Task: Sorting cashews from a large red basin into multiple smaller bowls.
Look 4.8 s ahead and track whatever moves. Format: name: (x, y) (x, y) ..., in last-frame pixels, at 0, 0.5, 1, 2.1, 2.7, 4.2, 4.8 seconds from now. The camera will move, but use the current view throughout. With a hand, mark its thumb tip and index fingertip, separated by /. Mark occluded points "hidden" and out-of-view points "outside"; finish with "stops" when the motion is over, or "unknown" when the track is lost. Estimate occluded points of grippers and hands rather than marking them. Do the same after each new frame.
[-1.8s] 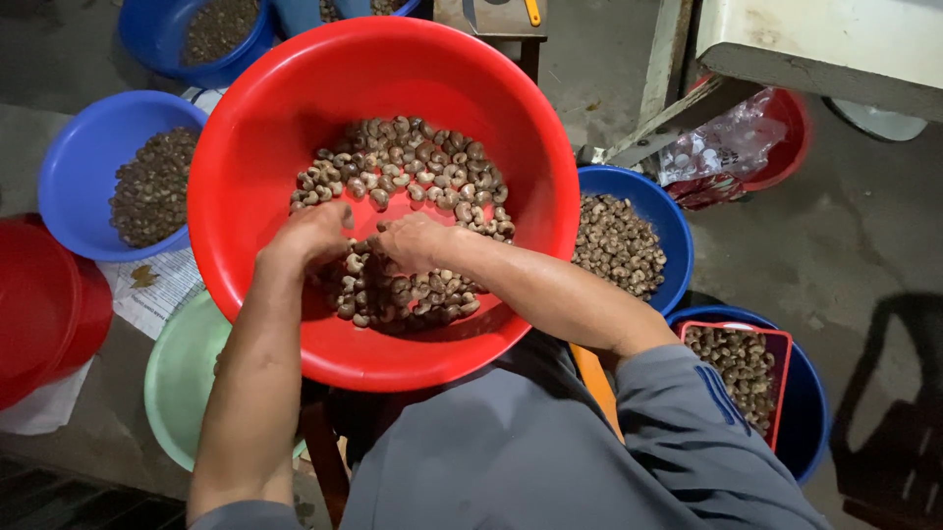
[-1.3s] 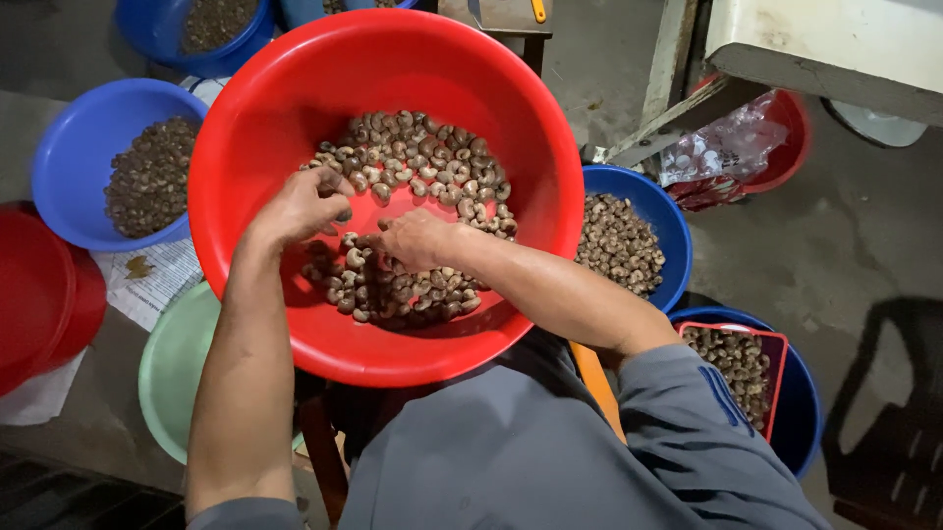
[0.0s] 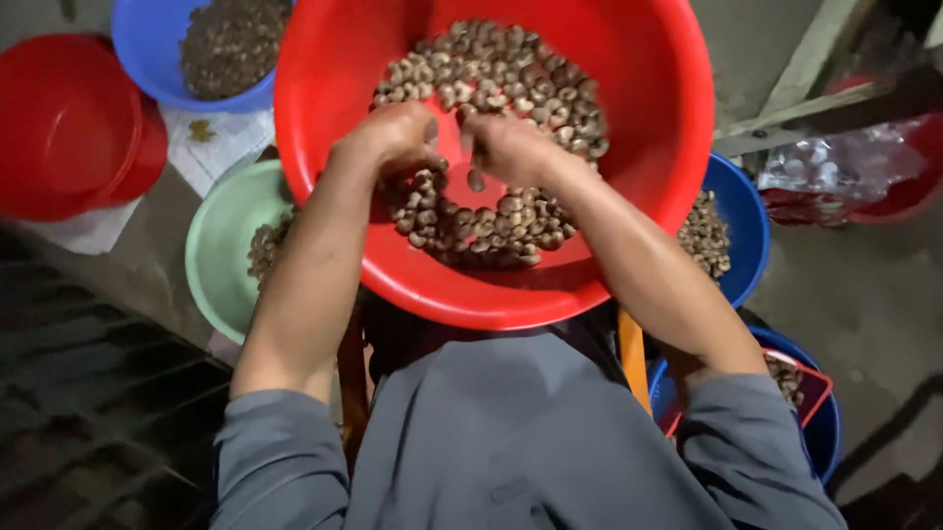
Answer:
handful of cashews: hidden hidden hidden hidden (421, 76) (445, 97) (490, 97)
left hand: (430, 165)/(426, 154) (441, 159)/(433, 172) (440, 92)/(439, 100) (412, 151)/(393, 151) (443, 83)/(436, 91) (452, 42)/(457, 92) (472, 31)/(512, 64)
right hand: (477, 177)/(471, 151) (476, 146)/(481, 135) (474, 181)/(490, 170) (448, 187)/(427, 145) (442, 188)/(422, 155) (511, 38)/(499, 48) (517, 16)/(492, 34)

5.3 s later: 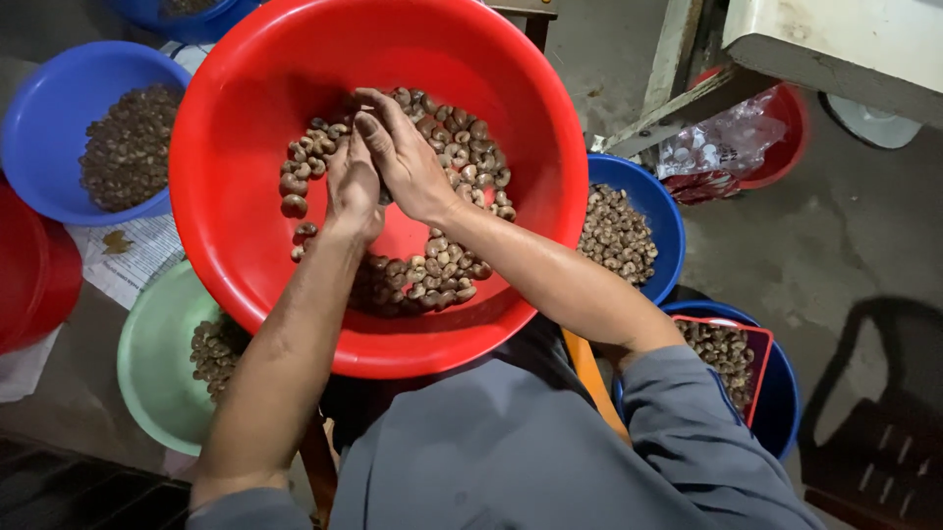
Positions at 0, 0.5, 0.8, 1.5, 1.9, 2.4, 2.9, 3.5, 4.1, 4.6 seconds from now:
handful of cashews: (371, 159) (362, 158) (333, 142) (236, 359) hidden hidden hidden hidden hidden hidden
left hand: (353, 125)/(382, 126) (344, 110)/(365, 119) (298, 91)/(320, 104) (219, 342)/(236, 346) (228, 382)/(236, 388) (194, 218)/(183, 199) (323, 239)/(325, 244) (322, 196)/(330, 197) (341, 241)/(358, 200) (335, 217)/(324, 208)
right hand: (365, 124)/(358, 92) (374, 123)/(367, 76) (379, 118)/(359, 89) (375, 195)/(371, 184) (387, 233)/(380, 221) (401, 302)/(357, 285) (391, 212)/(380, 181) (385, 299)/(339, 292) (391, 187)/(390, 176) (363, 207)/(344, 194)

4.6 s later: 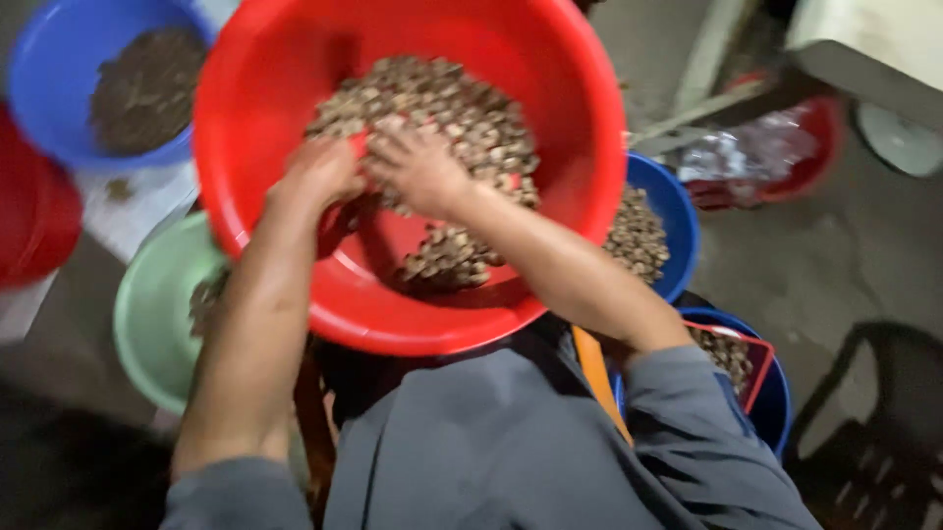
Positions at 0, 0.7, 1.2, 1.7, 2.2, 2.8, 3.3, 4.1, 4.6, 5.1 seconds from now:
left hand: (359, 187)/(346, 176) (348, 173)/(346, 176) (356, 214)/(349, 204) (358, 210)/(349, 197) (369, 178)/(360, 167) (392, 220)/(383, 204) (391, 203)/(383, 192) (382, 207)/(374, 193) (374, 165)/(370, 166) (376, 169)/(375, 174)
right hand: (390, 180)/(372, 164) (382, 183)/(376, 171) (389, 182)/(385, 164) (385, 136)/(388, 130) (407, 154)/(408, 154) (418, 213)/(446, 212) (404, 185)/(423, 183) (401, 141)/(404, 151) (403, 151)/(404, 161) (405, 154)/(407, 163)

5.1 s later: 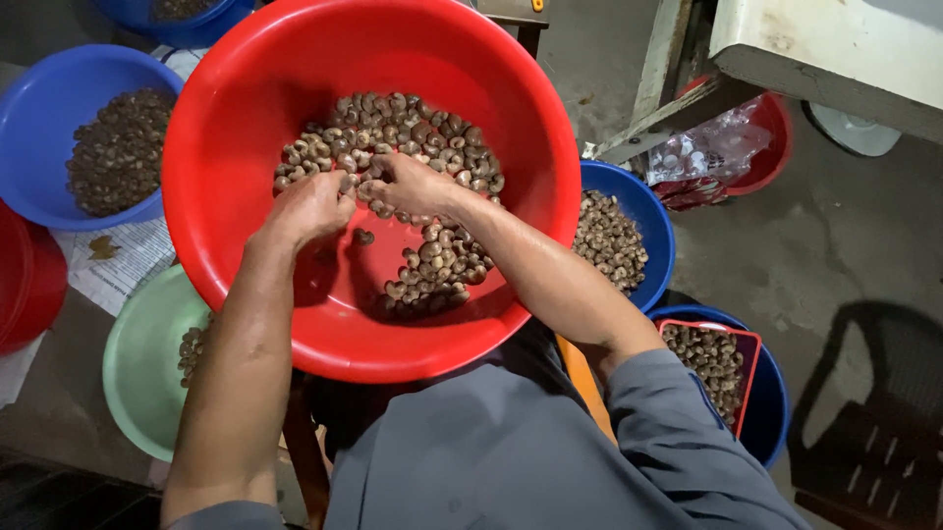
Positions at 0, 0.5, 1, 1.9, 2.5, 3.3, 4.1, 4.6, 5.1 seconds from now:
handful of cashews: hidden hidden hidden hidden hidden (314, 176) (337, 161) (173, 199) (208, 372)
left hand: (345, 200)/(346, 204) (356, 212)/(359, 209) (350, 214)/(350, 218) (332, 224)/(319, 240) (322, 218)/(330, 240) (304, 131)/(320, 148) (320, 112)/(336, 127) (117, 154)/(148, 167) (171, 349)/(186, 355)
right hand: (371, 183)/(374, 191) (374, 185)/(377, 192) (372, 189)/(378, 195) (394, 214)/(386, 199) (376, 243)/(381, 223) (399, 97)/(377, 127) (316, 169)/(330, 80) (325, 187)/(307, 138) (340, 208)/(331, 181)

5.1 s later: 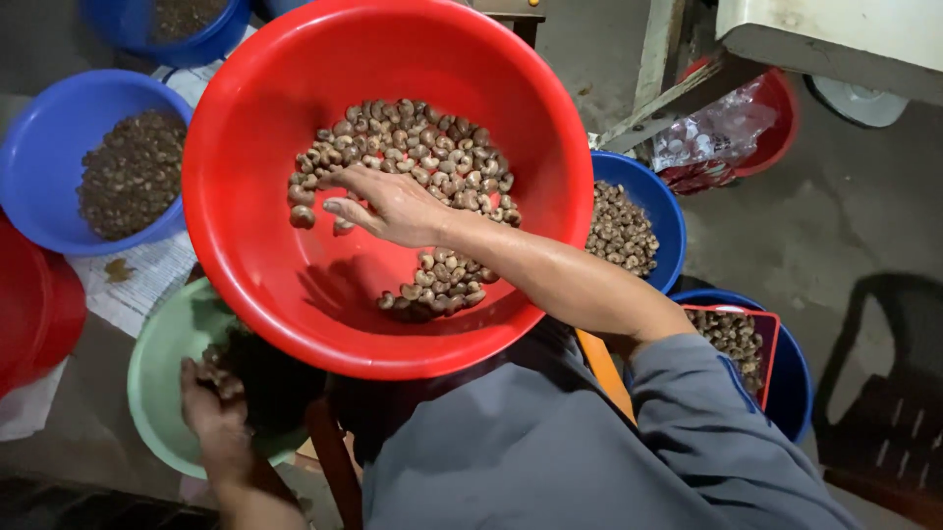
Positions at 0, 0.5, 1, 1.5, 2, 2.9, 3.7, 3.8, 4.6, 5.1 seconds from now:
large red basin: (387, 187) (387, 187) (387, 187) (390, 202) (396, 195) (379, 205) (365, 199) stops
left hand: (182, 359)/(197, 364) (173, 396)/(183, 399) (145, 241)/(129, 224) (238, 245)/(219, 219) (242, 253)/(222, 218) (226, 289)/(210, 253) (379, 220)/(379, 207) (380, 230)/(377, 221) (389, 257)/(385, 249) (410, 286)/(400, 267)
right hand: (334, 208)/(324, 183) (352, 218)/(341, 196) (347, 224)/(336, 208) (361, 207)/(350, 197) (341, 213)/(343, 203) (372, 186)/(355, 168) (400, 302)/(392, 292) (394, 298)/(388, 288) (424, 287)/(412, 274) (419, 230)/(421, 209)

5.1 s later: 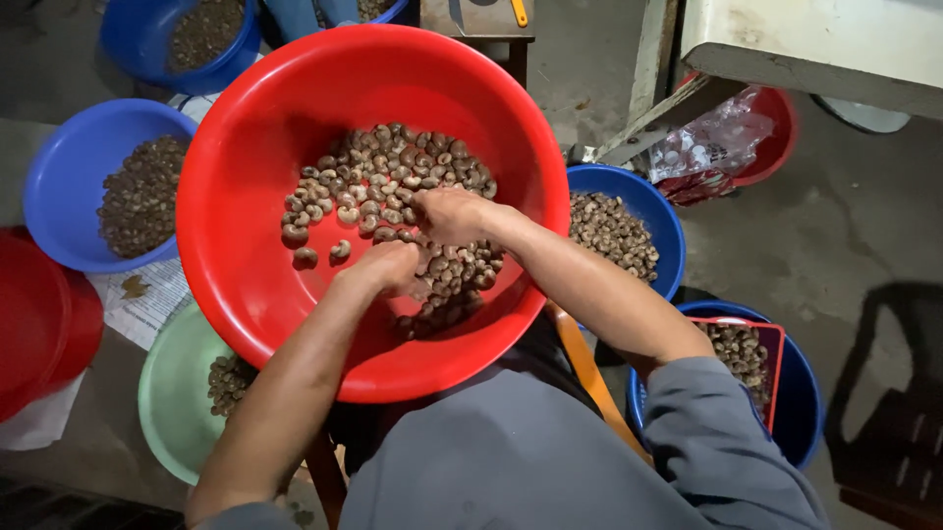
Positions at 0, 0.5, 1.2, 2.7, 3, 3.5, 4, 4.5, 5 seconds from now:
handful of cashews: hidden hidden hidden hidden (338, 199) (350, 228) (352, 227) (312, 196) (363, 210)
left hand: (416, 299)/(406, 280) (404, 285)/(403, 286) (376, 201)/(382, 190) (370, 204)/(375, 202) (341, 156)/(348, 179) (363, 234)/(351, 220) (365, 234)/(352, 227) (302, 158)/(319, 169) (359, 166)/(374, 186)
right hand: (424, 243)/(426, 223) (424, 256)/(429, 245) (434, 278)/(429, 261) (409, 227)/(410, 196) (412, 155)/(404, 182) (383, 226)/(375, 203) (388, 223)/(389, 215) (378, 232)/(385, 207) (389, 141)/(386, 139)

